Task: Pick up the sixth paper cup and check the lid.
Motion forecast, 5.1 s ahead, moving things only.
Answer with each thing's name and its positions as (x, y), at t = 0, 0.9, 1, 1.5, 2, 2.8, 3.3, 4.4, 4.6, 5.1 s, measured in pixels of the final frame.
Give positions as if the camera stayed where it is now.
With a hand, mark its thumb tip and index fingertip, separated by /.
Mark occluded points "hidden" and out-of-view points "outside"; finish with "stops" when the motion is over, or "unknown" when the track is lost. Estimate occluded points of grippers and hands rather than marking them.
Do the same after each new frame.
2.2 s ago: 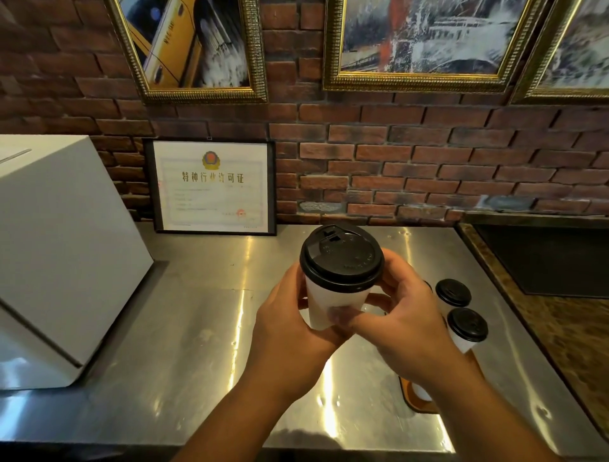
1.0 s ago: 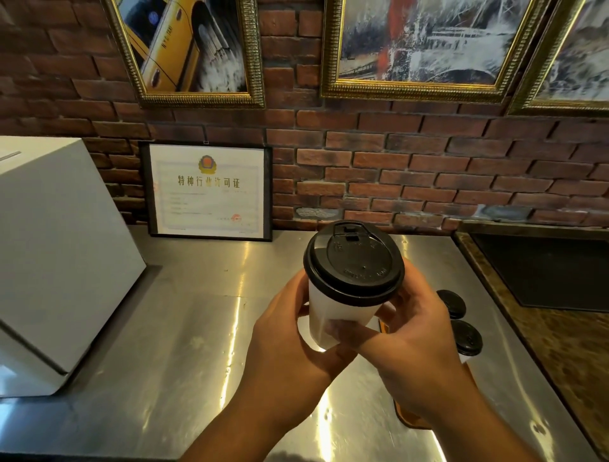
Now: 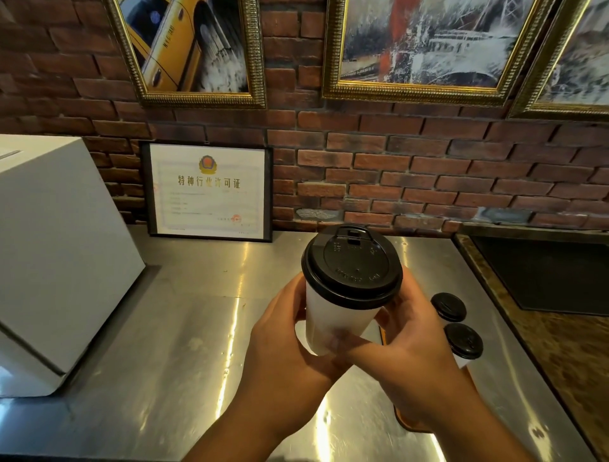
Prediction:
white paper cup with black lid: (346, 295) (356, 301) (356, 303) (356, 298) (355, 299) (352, 300) (349, 292) stops
left hand: (374, 348)/(333, 274) (386, 361)/(335, 269) (390, 369)/(333, 271) (384, 368)/(334, 274) (384, 365)/(339, 279) (391, 377)/(333, 282) (390, 367)/(325, 271) (392, 361)/(322, 265) (391, 367)/(324, 267) (394, 368)/(322, 266)
right hand: (318, 346)/(357, 258) (333, 347)/(367, 264) (334, 348)/(368, 265) (338, 342)/(379, 261) (341, 343)/(371, 262) (341, 333)/(370, 259) (335, 325)/(370, 249) (341, 319)/(368, 247) (344, 312)/(365, 252) (338, 315)/(363, 253)

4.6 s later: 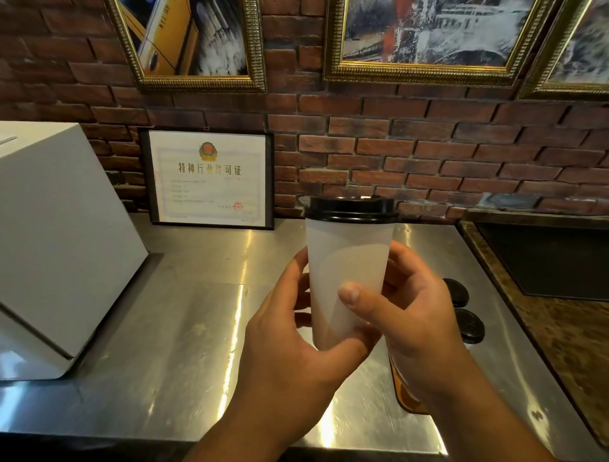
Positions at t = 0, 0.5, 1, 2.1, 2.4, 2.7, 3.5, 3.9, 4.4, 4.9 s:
white paper cup with black lid: (347, 271) (344, 270) (342, 272) (334, 270) (331, 270) (330, 270) (334, 272) (335, 274) (339, 277) (339, 281)
left hand: (391, 346)/(323, 247) (394, 347)/(321, 246) (386, 343)/(317, 245) (366, 337)/(318, 251) (368, 336)/(313, 248) (362, 335)/(308, 246) (360, 342)/(313, 250) (362, 347)/(319, 264) stops
right hand: (343, 292)/(365, 232) (337, 295)/(363, 233) (340, 296)/(363, 230) (319, 305)/(356, 237) (324, 312)/(351, 238) (316, 319)/(349, 240) (311, 326)/(354, 244) (316, 334)/(353, 249) (320, 337)/(355, 245) (321, 335)/(357, 249)

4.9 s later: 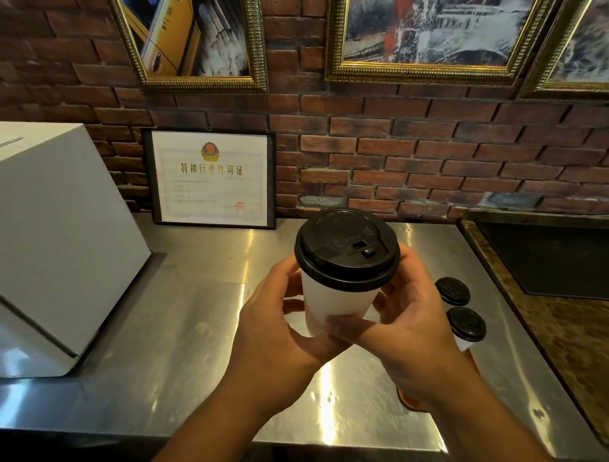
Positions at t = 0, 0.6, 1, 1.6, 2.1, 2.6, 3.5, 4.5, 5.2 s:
white paper cup with black lid: (342, 276) (343, 277) (343, 280) (341, 282) (340, 286) (341, 289) (341, 285) (339, 279) (339, 278)
left hand: (364, 336)/(325, 259) (363, 338)/(323, 264) (366, 337)/(321, 258) (361, 343)/(322, 260) (359, 344)/(317, 262) (363, 339)/(319, 262) (367, 333)/(320, 257) (376, 351)/(320, 254) (376, 349)/(324, 255)
right hand: (324, 329)/(359, 245) (328, 330)/(360, 246) (328, 332)/(362, 249) (320, 333)/(356, 247) (321, 337)/(353, 245) (318, 338)/(353, 245) (330, 334)/(353, 248) (328, 309)/(353, 240) (329, 299)/(357, 236)

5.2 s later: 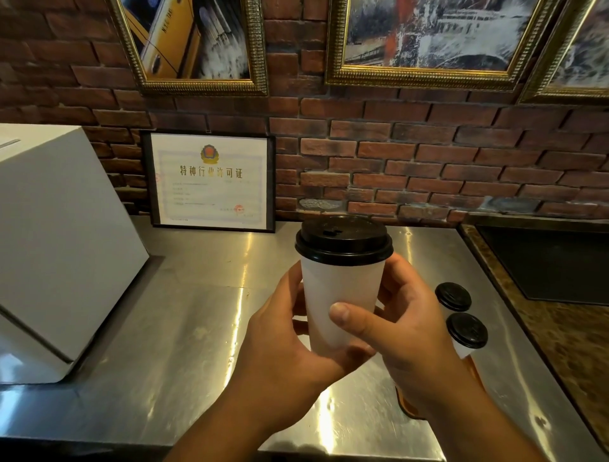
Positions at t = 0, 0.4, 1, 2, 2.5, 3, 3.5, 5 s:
white paper cup with black lid: (342, 289) (343, 283) (344, 280) (350, 280) (350, 279) (352, 281) (348, 285) (354, 282)
left hand: (380, 363)/(326, 264) (377, 358)/(330, 262) (383, 354)/(334, 258) (386, 343)/(339, 259) (386, 342)/(339, 255) (384, 345)/(343, 261) (383, 351)/(339, 263) (391, 345)/(325, 250)
right hand: (331, 311)/(360, 245) (334, 307)/(362, 240) (344, 293)/(363, 236) (345, 296)/(366, 237) (343, 304)/(366, 236) (347, 312)/(366, 241) (342, 321)/(362, 243) (349, 309)/(373, 234)

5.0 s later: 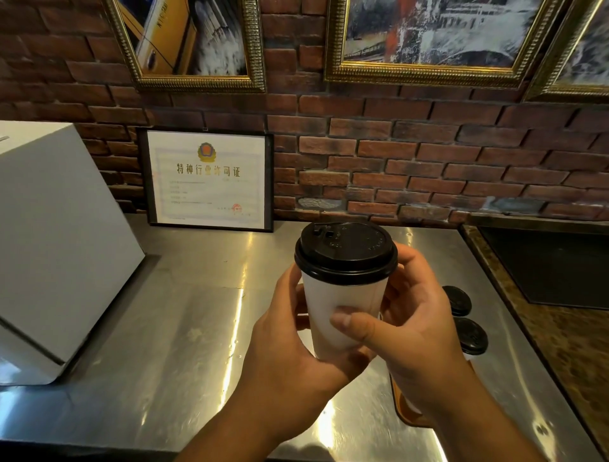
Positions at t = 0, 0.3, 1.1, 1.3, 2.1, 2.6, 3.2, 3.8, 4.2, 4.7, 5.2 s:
white paper cup with black lid: (344, 293) (343, 292) (341, 287) (337, 287) (335, 292) (343, 306) (339, 313) (347, 320) stops
left hand: (381, 363)/(315, 258) (380, 368)/(322, 260) (374, 358)/(316, 253) (367, 351)/(314, 254) (360, 340)/(315, 262) (375, 363)/(324, 265) (369, 367)/(317, 269) (378, 379)/(331, 275) (385, 387)/(334, 279) (380, 380)/(332, 285) (379, 376)/(328, 282)
right hand: (336, 324)/(365, 242) (335, 318)/(366, 242) (325, 314)/(367, 240) (327, 316)/(361, 239) (318, 325)/(362, 249) (390, 253)/(348, 238) (381, 258)/(345, 245) (398, 222)/(318, 252) (390, 259)/(341, 249) (346, 310)/(380, 240) (357, 323)/(376, 237)

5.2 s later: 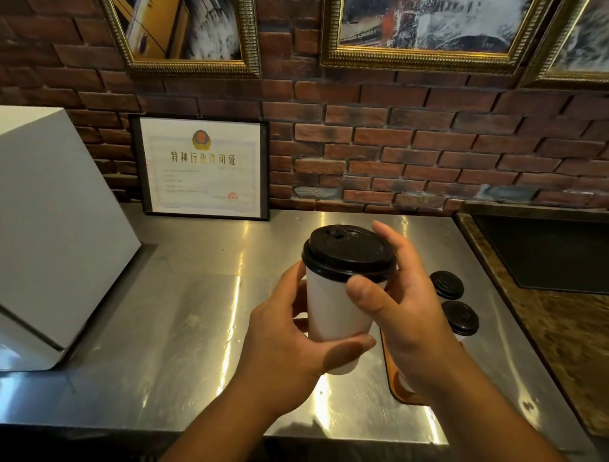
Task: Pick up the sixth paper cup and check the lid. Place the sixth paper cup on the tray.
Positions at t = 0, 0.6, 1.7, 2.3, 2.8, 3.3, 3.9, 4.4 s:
white paper cup with black lid: (344, 297) (372, 295) (408, 291) (503, 315) (485, 365) (470, 368) stops
left hand: (374, 345)/(324, 260) (399, 345)/(357, 264) (437, 336)/(402, 262) (341, 372)/(323, 350) (358, 405)/(322, 356) (359, 410)/(326, 356) (354, 364)/(340, 357) (379, 290)/(376, 284)
right hand: (353, 292)/(371, 216) (375, 313)/(384, 249) (410, 322)/(421, 254) (500, 350)/(517, 297) (478, 385)/(485, 346) (464, 384)/(471, 349) (470, 401)/(480, 385) (433, 404)/(429, 409)

